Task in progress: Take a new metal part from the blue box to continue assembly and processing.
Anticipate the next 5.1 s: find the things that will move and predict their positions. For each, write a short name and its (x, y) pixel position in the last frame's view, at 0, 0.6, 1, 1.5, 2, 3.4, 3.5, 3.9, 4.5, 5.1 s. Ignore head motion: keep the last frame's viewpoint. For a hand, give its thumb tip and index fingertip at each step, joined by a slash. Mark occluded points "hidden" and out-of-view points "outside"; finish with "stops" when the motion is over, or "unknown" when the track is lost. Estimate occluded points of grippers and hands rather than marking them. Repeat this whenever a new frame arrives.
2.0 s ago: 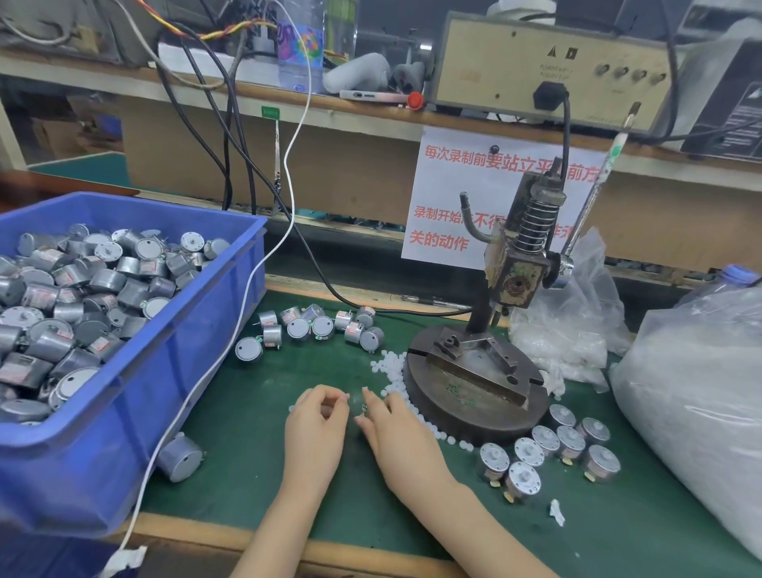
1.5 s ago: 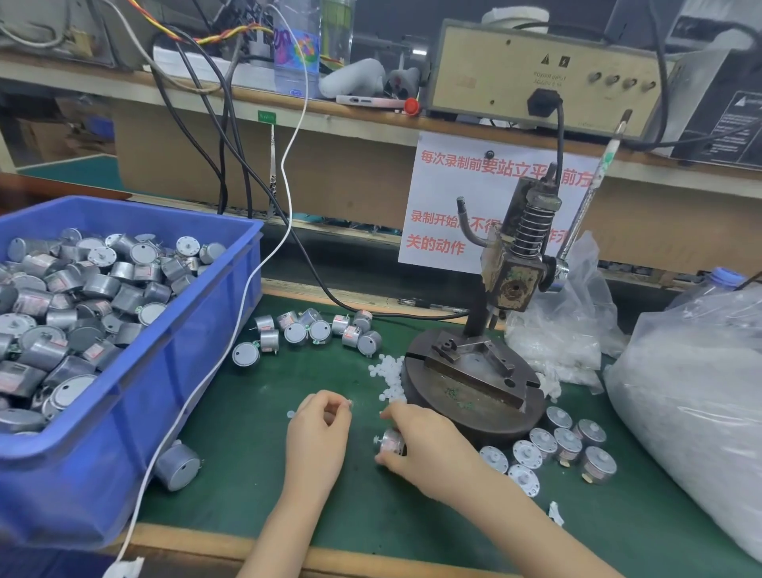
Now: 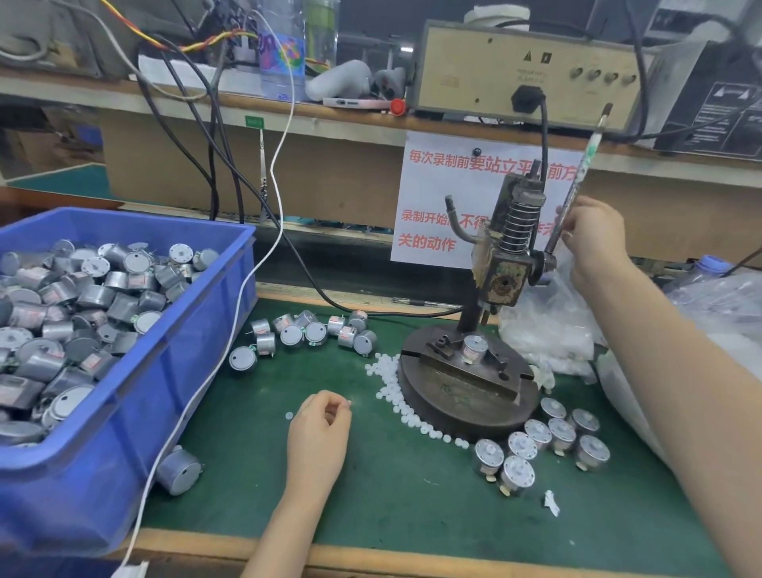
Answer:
small silver cylindrical motor: (474, 349) (474, 349) (474, 349) (473, 348) (470, 385) hidden hidden hidden (463, 453) (463, 453)
small silver cylindrical motor: (346, 337) (346, 337) (346, 337) (346, 337) (346, 337) hidden hidden hidden hidden (383, 421)
metal hand press lever: (580, 179) (646, 234) (596, 172) (578, 180) stops
left hand: (343, 403)/(351, 412) (341, 405)/(349, 412) (341, 404)/(349, 411) (342, 403)/(349, 410) (390, 419)/(380, 384) (383, 452)/(378, 450) (381, 451)/(378, 450) (391, 458)/(381, 454) (372, 416)/(375, 425) (334, 401)/(353, 399)
right hand: (565, 230)/(557, 205) (592, 233)/(601, 236) (574, 214)/(565, 201) (476, 334)/(473, 326) (448, 390)/(459, 369) (379, 359)/(365, 319) (383, 359)/(367, 319) (385, 348)/(370, 324) (391, 385)/(386, 359) (382, 406)/(377, 377)

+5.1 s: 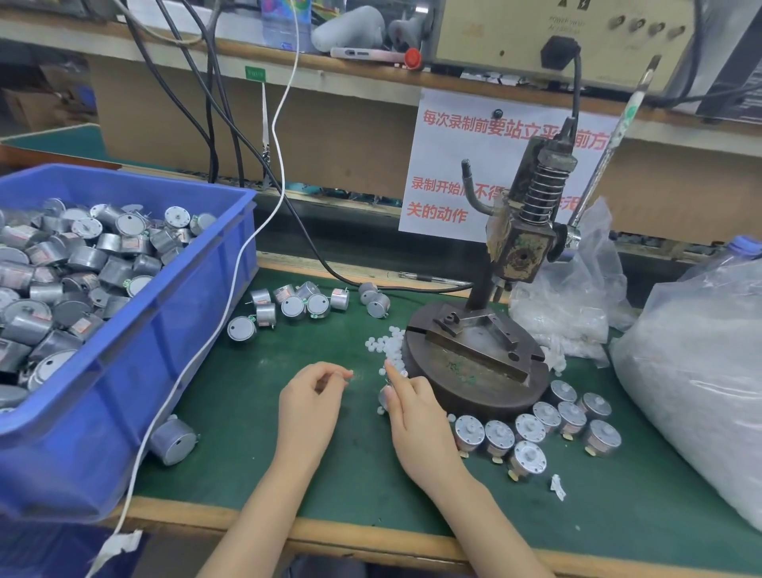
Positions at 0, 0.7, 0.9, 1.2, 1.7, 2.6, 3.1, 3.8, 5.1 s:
small silver cylindrical motor: (386, 398) (389, 395) (393, 391) (394, 406) (441, 360) (485, 328) (487, 326) (487, 326) (437, 427)
metal hand press lever: (614, 142) (614, 142) (614, 142) (614, 142) (614, 142) (614, 142) (613, 145) (686, 203) (625, 138)
left hand: (336, 376)/(355, 374) (339, 375)/(358, 377) (339, 376)/(357, 378) (335, 373)/(353, 373) (333, 374)/(354, 374) (334, 376)/(354, 376) (336, 375)/(354, 375) (338, 377)/(355, 379) (383, 430)/(392, 403)
right hand: (385, 383)/(381, 352) (363, 433)/(372, 386) (362, 400)/(375, 360) (377, 398)/(384, 380) (430, 360)/(432, 348) (483, 314)/(514, 299) (592, 202)/(585, 185) (651, 196)/(664, 194) (416, 449)/(425, 417)

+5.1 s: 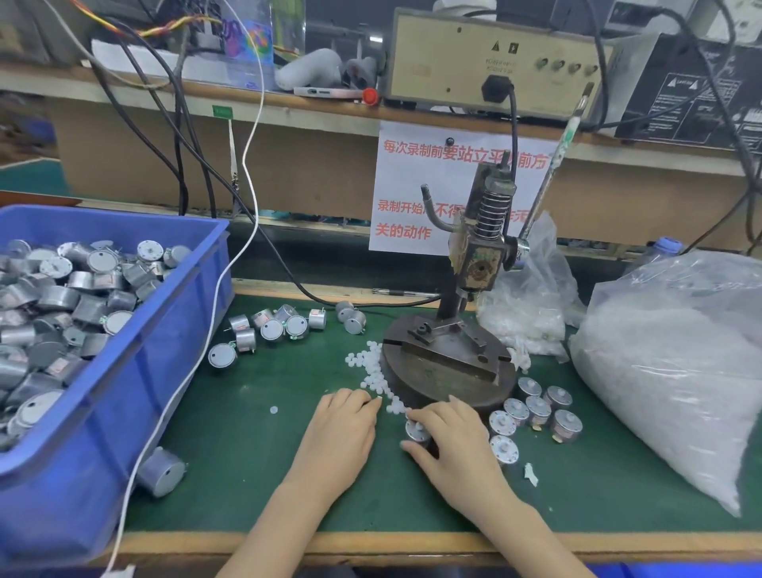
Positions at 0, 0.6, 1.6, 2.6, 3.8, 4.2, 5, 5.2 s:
small silver cylindrical motor: (355, 323) (352, 320) (346, 364) (345, 392) (336, 389) (339, 391) (459, 334) (453, 337)
left hand: (368, 441)/(375, 413) (375, 424)/(381, 408) (328, 405)/(327, 373) (301, 395)/(316, 380) (293, 396)/(309, 383) (287, 396)/(304, 385) (317, 398)/(323, 395) (337, 404)/(341, 393)
right hand: (401, 455)/(407, 423) (355, 318)/(355, 302) (337, 355)/(338, 345) (336, 384)/(334, 358) (319, 401)/(316, 362) (316, 402)/(308, 365) (447, 335)/(463, 321) (443, 335)/(459, 322)

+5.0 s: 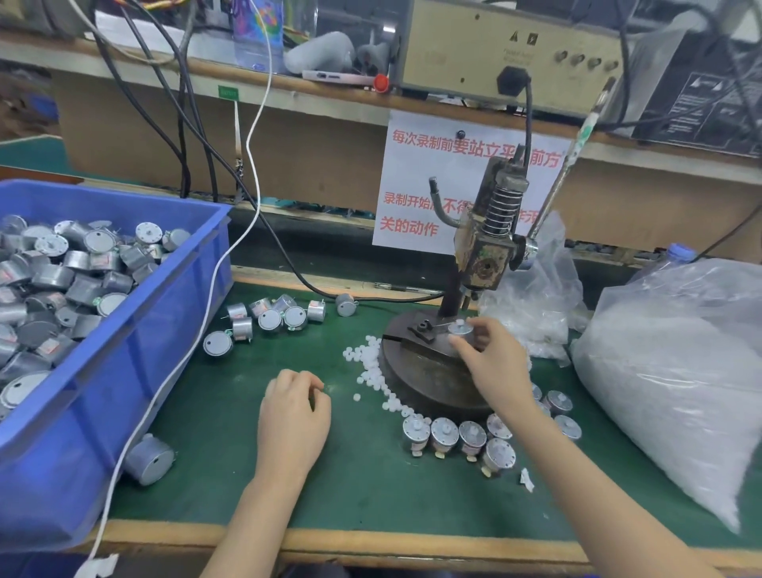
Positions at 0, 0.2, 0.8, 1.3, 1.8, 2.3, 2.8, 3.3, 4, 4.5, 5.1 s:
small silver cylindrical motor: (461, 333) (454, 335) (455, 333) (455, 333) (455, 333) (455, 333) (455, 333) (439, 349) hidden hidden hidden
metal hand press lever: (573, 157) (573, 157) (573, 157) (570, 159) (622, 218) (620, 198) (562, 163) stops
left hand: (312, 391)/(319, 388) (332, 398)/(337, 387) (335, 410)/(343, 398) (342, 397)/(351, 387) (334, 395)/(347, 387) (335, 396)/(345, 389) (337, 395)/(346, 379) (348, 414)/(353, 394) (346, 406)/(346, 406) (346, 404)/(340, 410) (338, 384)/(339, 386)
right hand: (448, 333)/(465, 319) (444, 333)/(461, 320) (467, 313)/(490, 297) (576, 153)/(571, 143) (585, 232)/(605, 207) (583, 212)/(599, 180) (492, 315)/(485, 316) (419, 345)/(441, 335) (357, 384)/(363, 360) (340, 316)/(339, 301) (344, 313)/(336, 294)

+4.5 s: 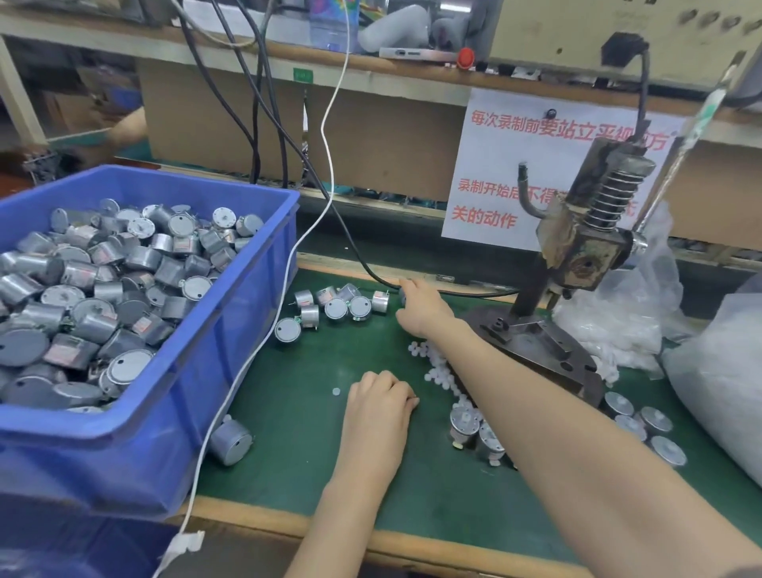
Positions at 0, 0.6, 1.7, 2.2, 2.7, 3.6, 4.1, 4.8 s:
small silver cylindrical motor: (404, 297) hidden (408, 386) (420, 386) (407, 389) (401, 393) (400, 399) (399, 409)
left hand: (414, 402)/(408, 408) (406, 381)/(406, 382) (365, 375)/(378, 375) (365, 372)/(378, 373) (363, 374)/(376, 373) (364, 373)/(377, 374) (366, 372)/(377, 376) (369, 376)/(380, 381)
right hand: (404, 309)/(403, 293) (408, 306)/(400, 285) (403, 374)/(401, 364) (410, 373)/(418, 355) (409, 375)/(409, 350) (399, 379)/(402, 349) (385, 387)/(385, 346) (398, 409)/(395, 386)

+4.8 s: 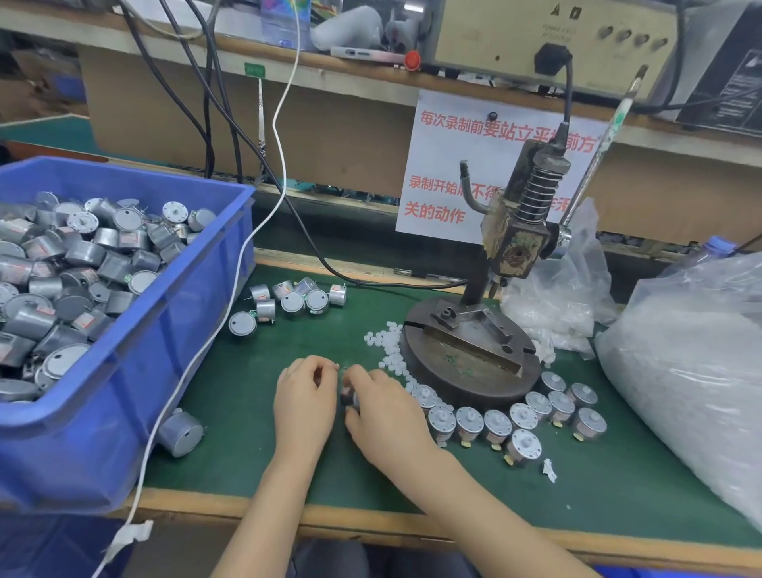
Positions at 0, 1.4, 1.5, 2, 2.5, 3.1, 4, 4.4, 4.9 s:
small silver cylindrical motor: (351, 394) (481, 320) (481, 322) (481, 322) (481, 322) (481, 322) (410, 362) (400, 389) (385, 393)
metal hand press lever: (605, 145) (605, 145) (605, 145) (603, 150) (641, 163) (628, 166) (610, 145) stops
left hand: (324, 365)/(335, 370) (325, 370)/(342, 372) (326, 370)/(344, 372) (331, 371)/(347, 378) (330, 371)/(345, 378) (329, 370)/(344, 376) (384, 384)/(384, 349) (381, 382)/(395, 350) (355, 369)/(364, 364)
right hand: (351, 395)/(348, 373) (475, 310)/(493, 302) (505, 307)/(517, 296) (601, 161)/(601, 149) (656, 139)/(655, 121) (616, 204)/(628, 179) (394, 375)/(405, 347) (379, 392)/(387, 366) (338, 310)/(338, 288)

